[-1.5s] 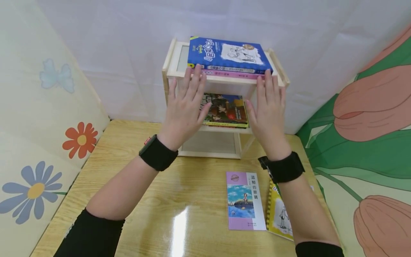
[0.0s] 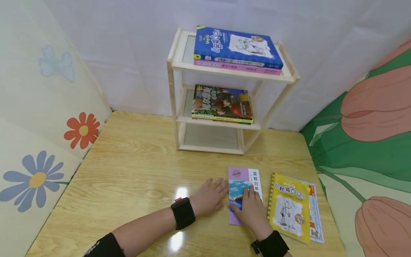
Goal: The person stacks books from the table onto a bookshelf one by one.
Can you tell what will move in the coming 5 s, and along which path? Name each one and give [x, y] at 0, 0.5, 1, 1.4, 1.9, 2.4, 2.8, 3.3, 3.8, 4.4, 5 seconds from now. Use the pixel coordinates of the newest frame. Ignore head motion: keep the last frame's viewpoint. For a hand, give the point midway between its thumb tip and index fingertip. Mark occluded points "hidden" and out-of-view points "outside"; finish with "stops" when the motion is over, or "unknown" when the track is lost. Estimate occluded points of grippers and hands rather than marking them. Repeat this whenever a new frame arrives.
purple book with sea picture: [245, 195] [246, 196] [244, 198] [239, 197] [234, 199] [234, 200] [230, 194] [226, 191] [224, 191] [225, 180] [230, 153]
left hand: [222, 197] [221, 197] [221, 195] [218, 189] [216, 189] [215, 190] [214, 189] [210, 188] [204, 193] [206, 178] [209, 154]
right hand: [232, 197] [228, 200] [227, 201] [227, 202] [224, 206] [225, 207] [225, 208] [229, 200] [233, 196] [233, 180] [240, 157]

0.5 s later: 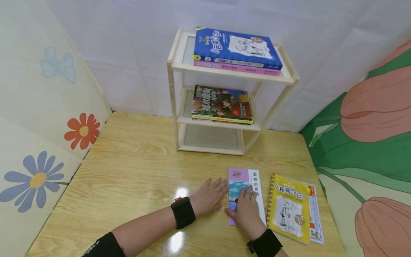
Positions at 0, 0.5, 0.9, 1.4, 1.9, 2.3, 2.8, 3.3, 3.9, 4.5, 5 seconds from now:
purple book with sea picture: [246, 196] [243, 198] [239, 198] [234, 200] [234, 200] [230, 194] [226, 191] [224, 192] [224, 181] [230, 153] [233, 136]
left hand: [221, 197] [221, 195] [217, 190] [216, 190] [215, 191] [214, 189] [209, 189] [203, 193] [205, 179] [209, 155] [211, 139]
right hand: [228, 200] [227, 202] [226, 203] [224, 207] [225, 208] [225, 208] [229, 201] [233, 196] [233, 181] [240, 157] [243, 139]

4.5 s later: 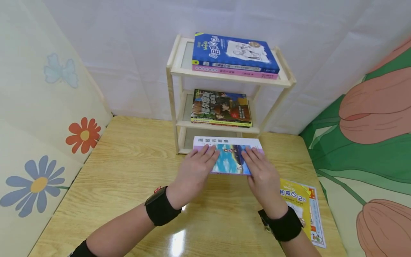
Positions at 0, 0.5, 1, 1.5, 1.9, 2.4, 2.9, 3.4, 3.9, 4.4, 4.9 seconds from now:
purple book with sea picture: [228, 155] [230, 138] [225, 121] [223, 117] [222, 117] [222, 116] [221, 110] [220, 106] stops
left hand: [208, 157] [210, 141] [207, 123] [205, 117] [204, 121] [204, 126] [203, 117] [201, 113] [201, 111] [201, 113] [201, 115]
right hand: [239, 160] [242, 142] [235, 125] [233, 119] [230, 123] [230, 128] [228, 120] [227, 115] stops

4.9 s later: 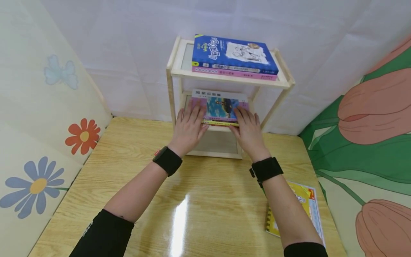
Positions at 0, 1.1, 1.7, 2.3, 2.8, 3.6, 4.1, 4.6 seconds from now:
yellow Wimpy Kid book: [275, 214] [275, 214] [275, 214] [288, 209] [288, 209] [252, 199] [238, 204] [232, 201]
left hand: [201, 116] [210, 166] unknown
right hand: [227, 117] [235, 162] [258, 192] [267, 205] [269, 204] [236, 206] [221, 216] [219, 214]

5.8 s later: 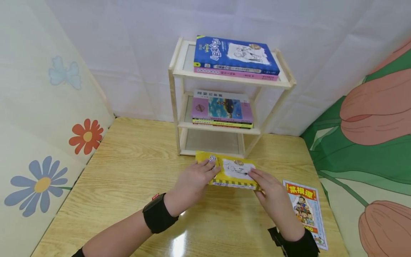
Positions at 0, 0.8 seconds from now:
yellow Wimpy Kid book: [227, 171] [243, 119]
left hand: [208, 173] [218, 127]
right hand: [246, 181] [278, 138]

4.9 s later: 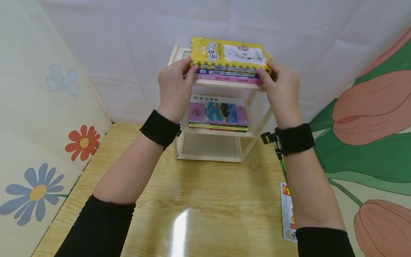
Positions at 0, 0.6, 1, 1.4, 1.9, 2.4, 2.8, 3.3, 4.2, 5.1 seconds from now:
pale blue cartoon book with red title: [289, 213] [289, 213] [289, 213] [289, 213] [289, 213] [297, 209] [285, 202] [274, 190] [230, 187] [227, 154]
left hand: [190, 59] [187, 66] [194, 92] [214, 160] [228, 205] unknown
right hand: [256, 61] [260, 63] [264, 94] [258, 152] [269, 200] [276, 213] [276, 211] [273, 204] [237, 196] [252, 162]

